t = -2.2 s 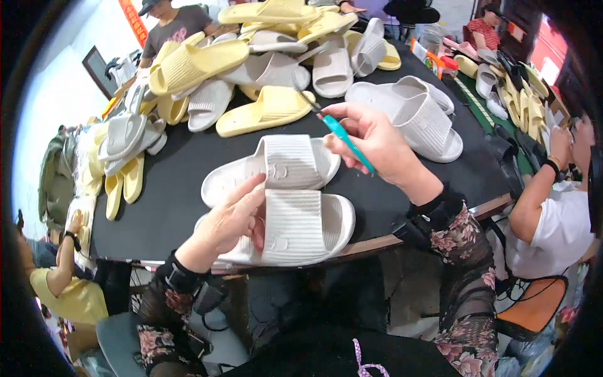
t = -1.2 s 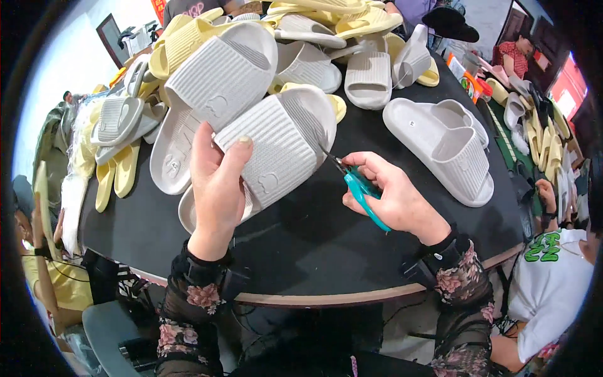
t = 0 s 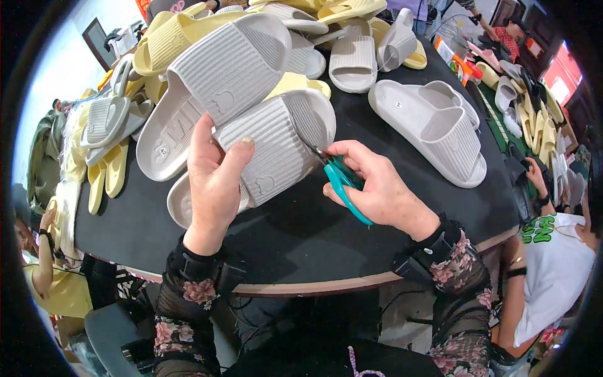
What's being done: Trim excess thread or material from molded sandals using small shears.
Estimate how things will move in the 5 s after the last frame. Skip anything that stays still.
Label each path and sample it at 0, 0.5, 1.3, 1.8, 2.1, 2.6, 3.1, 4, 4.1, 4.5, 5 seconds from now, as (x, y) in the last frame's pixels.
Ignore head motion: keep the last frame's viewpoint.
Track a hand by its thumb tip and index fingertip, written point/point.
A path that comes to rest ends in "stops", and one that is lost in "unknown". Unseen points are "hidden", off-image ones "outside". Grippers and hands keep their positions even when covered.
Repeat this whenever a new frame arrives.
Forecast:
teal-handled shears: (339, 176) (342, 173) (342, 171) (351, 156) (354, 155) (360, 150) (367, 144) (356, 127) (350, 132) (336, 146) (333, 150)
pair of grey sandals: (237, 125) (244, 126) (247, 125) (254, 125) (258, 127) (265, 127) (269, 126) (267, 122) (267, 116) (348, 51) (464, 108)
left hand: (245, 141)/(229, 104) (254, 146)/(240, 107) (256, 150)/(243, 107) (262, 160)/(255, 114) (268, 167)/(261, 121) (274, 172)/(265, 122) (277, 176)/(269, 123) (249, 155)/(245, 114) (248, 144)/(245, 104) (342, 54)/(329, 25) (455, 106)/(446, 80)
right hand: (328, 189)/(330, 156) (329, 184)/(332, 153) (332, 181)/(331, 148) (338, 168)/(346, 132) (340, 166)/(349, 130) (345, 160)/(353, 122) (349, 154)/(360, 117) (349, 129)/(355, 113) (345, 135)/(350, 122) (330, 148)/(335, 130) (328, 149)/(327, 136)

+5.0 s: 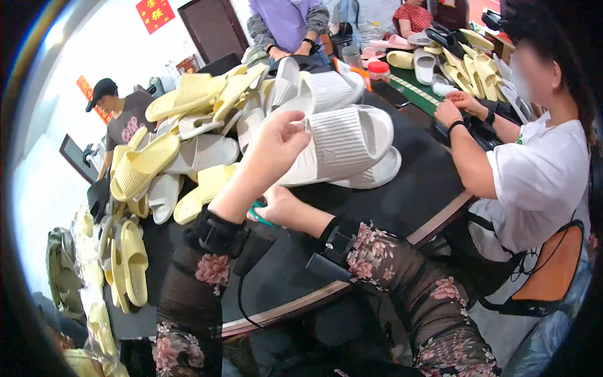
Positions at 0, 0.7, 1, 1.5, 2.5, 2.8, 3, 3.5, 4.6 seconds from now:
teal-handled shears: (256, 212) (296, 166) (297, 168) (289, 187) (277, 197) (277, 199) (276, 198) (278, 199) (274, 205)
pair of grey sandals: (325, 127) (299, 149) stops
pair of yellow sandals: (128, 264) (128, 264) (128, 264) (134, 267) (132, 270) (137, 268) (150, 284) (163, 296) (167, 290)
left hand: (307, 135)/(302, 115) (163, 240)/(161, 233) (140, 281)/(134, 273) (128, 292)/(129, 292) (141, 256)/(136, 247) (122, 260)/(123, 252) (142, 284)/(147, 277) (144, 307)/(137, 299) (127, 286)/(126, 278)
right hand: (250, 213)/(250, 203) (282, 169)/(291, 155) (284, 172)/(290, 159) (277, 192)/(281, 178) (268, 207)/(273, 190) (267, 208)/(272, 192) (268, 207)/(272, 192) (270, 207)/(272, 193) (268, 215)/(269, 199)

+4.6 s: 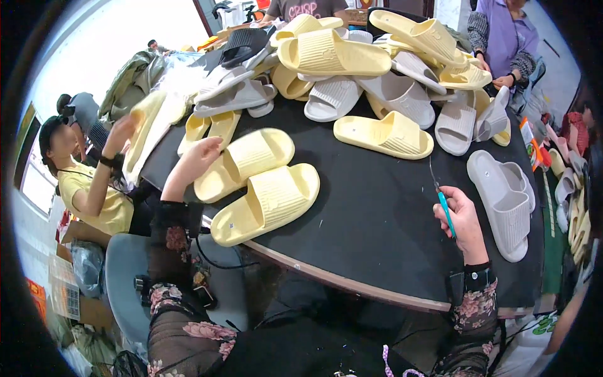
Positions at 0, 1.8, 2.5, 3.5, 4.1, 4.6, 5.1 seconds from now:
teal-handled shears: (443, 203) (426, 200) (425, 201) (424, 201) (451, 187) (422, 196) (414, 206)
pair of yellow sandals: (256, 186) (256, 186) (256, 186) (258, 184) (318, 167) (346, 130) (348, 144)
left hand: (217, 150)/(220, 140) (203, 340)/(216, 346) (213, 339)/(229, 344) (240, 174)/(255, 168) (315, 167)/(322, 141) (366, 137)/(355, 107) (367, 156)/(356, 124)
right hand: (435, 207)/(439, 192) (419, 207)/(424, 191) (419, 208)/(422, 191) (418, 209)/(422, 191) (446, 190)/(447, 169) (412, 203)/(423, 177) (405, 214)/(415, 189)

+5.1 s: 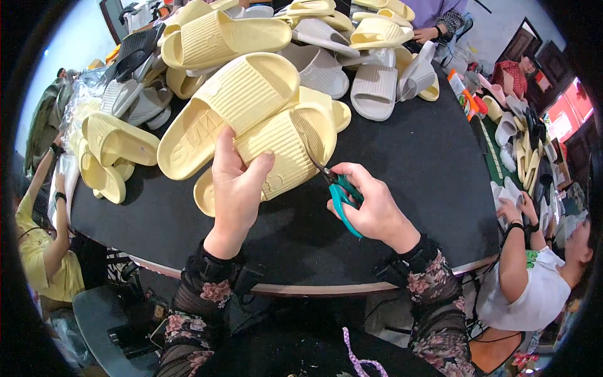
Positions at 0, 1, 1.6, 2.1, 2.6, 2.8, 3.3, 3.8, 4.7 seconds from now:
teal-handled shears: (338, 191) (343, 183) (351, 178) (352, 177) (354, 176) (355, 173) (363, 160) (352, 161) (361, 204)
pair of yellow sandals: (250, 137) (264, 141) (278, 146) (276, 147) (277, 147) (279, 146) (272, 140) (260, 126) (424, 155)
left hand: (268, 151)/(249, 116) (277, 153)/(277, 132) (285, 158)/(291, 142) (287, 159)/(292, 142) (291, 161)/(296, 148) (290, 161)/(292, 142) (266, 155)/(263, 134) (254, 158)/(241, 124) (450, 151)/(450, 114)
right hand: (330, 203)/(335, 171) (337, 190)/(347, 161) (340, 187)/(353, 155) (343, 184)/(354, 155) (342, 183)/(355, 154) (345, 179)/(356, 153) (355, 160)/(356, 147) (345, 158)/(342, 149) (340, 187)/(339, 191)

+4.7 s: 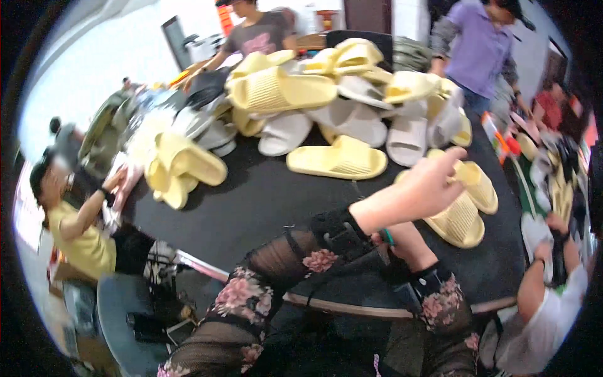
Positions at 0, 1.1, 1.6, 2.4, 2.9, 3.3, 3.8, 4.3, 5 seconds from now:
teal-handled shears: (386, 237) (379, 216) (379, 217) (367, 219) (373, 203) (415, 187) (416, 185) (422, 187) (371, 218)
pair of yellow sandals: (184, 168) (184, 168) (177, 170) (169, 161) (180, 126) (336, 192) (356, 215) (347, 184) (311, 169)
left hand: (458, 186)/(459, 154) (164, 163)/(173, 164) (157, 156)/(170, 149) (164, 165)/(160, 160) (179, 141)/(180, 128) (315, 204)/(328, 178) (359, 217)/(366, 190) (345, 195)/(352, 177) (311, 174)/(312, 153)
right hand: (370, 220)/(369, 225) (371, 218)/(370, 209) (372, 219)/(369, 210) (357, 223)/(357, 215) (368, 205)/(368, 191) (407, 184)/(409, 171) (409, 182)/(411, 172) (413, 185)/(418, 168) (361, 227)/(369, 202)

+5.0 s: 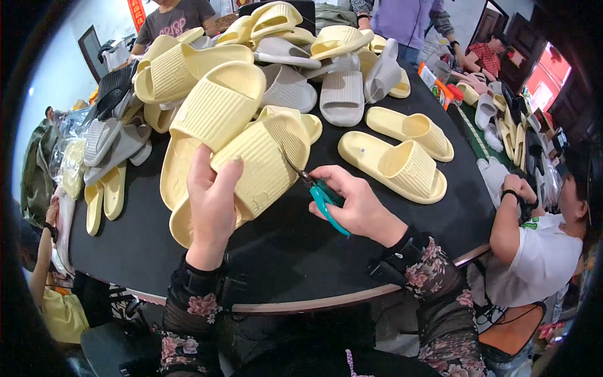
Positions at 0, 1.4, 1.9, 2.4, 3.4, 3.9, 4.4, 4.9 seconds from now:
teal-handled shears: (320, 195) (343, 175) (343, 175) (343, 176) (328, 183) (333, 175) (350, 159) (331, 180)
pair of yellow sandals: (234, 154) (261, 156) (265, 157) (258, 152) (260, 159) (263, 175) (259, 170) (364, 92)
left hand: (236, 160)/(232, 133) (269, 171)/(273, 161) (274, 177)/(275, 165) (258, 167)/(262, 151) (256, 165)/(256, 140) (261, 167)/(262, 153) (241, 159)/(247, 147) (351, 69)/(350, 56)
right hand: (312, 208)/(314, 176) (327, 181)/(340, 150) (328, 180)/(342, 149) (327, 180)/(337, 150) (319, 193)/(324, 165) (324, 177)/(329, 155) (340, 154)/(339, 150) (319, 171)/(314, 172)

